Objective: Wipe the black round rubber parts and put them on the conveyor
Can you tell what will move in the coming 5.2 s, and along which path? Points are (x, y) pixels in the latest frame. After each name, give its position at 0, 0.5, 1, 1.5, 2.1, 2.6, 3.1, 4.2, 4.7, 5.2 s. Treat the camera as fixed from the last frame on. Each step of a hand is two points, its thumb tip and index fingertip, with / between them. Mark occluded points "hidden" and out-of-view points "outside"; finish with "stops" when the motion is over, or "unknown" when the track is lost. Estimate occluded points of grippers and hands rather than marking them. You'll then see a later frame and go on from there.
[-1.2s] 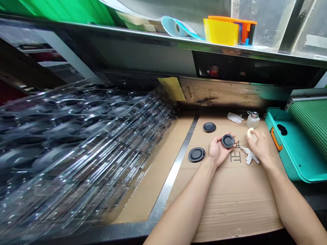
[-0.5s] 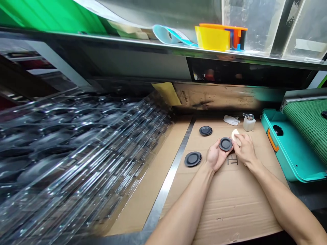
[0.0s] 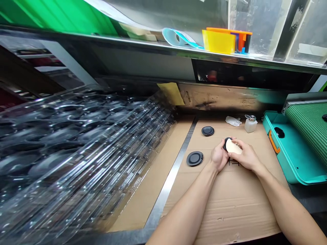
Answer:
black round rubber part: (227, 144) (228, 147) (227, 148) (232, 144) (229, 145) (245, 154) (241, 173) (201, 158) (204, 159) (215, 160)
cream round wiping sponge: (232, 146) (229, 144) (229, 144) (227, 146) (249, 136) (249, 138) (249, 138) (249, 139) (249, 139) hidden
left hand: (224, 138)/(231, 137) (226, 140)/(233, 138) (225, 140)/(234, 137) (225, 139)/(234, 138) (221, 139)/(230, 137) (242, 157)/(230, 137) (236, 162)/(231, 160) (199, 163)/(202, 145) (201, 165)/(206, 150) (315, 121)/(309, 114)
right hand: (230, 153)/(230, 143) (235, 145)/(233, 138) (231, 145)/(235, 140) (230, 145)/(235, 140) (251, 135)/(253, 135) (254, 137)/(255, 140) (254, 138)/(255, 139) (254, 138)/(254, 140) stops

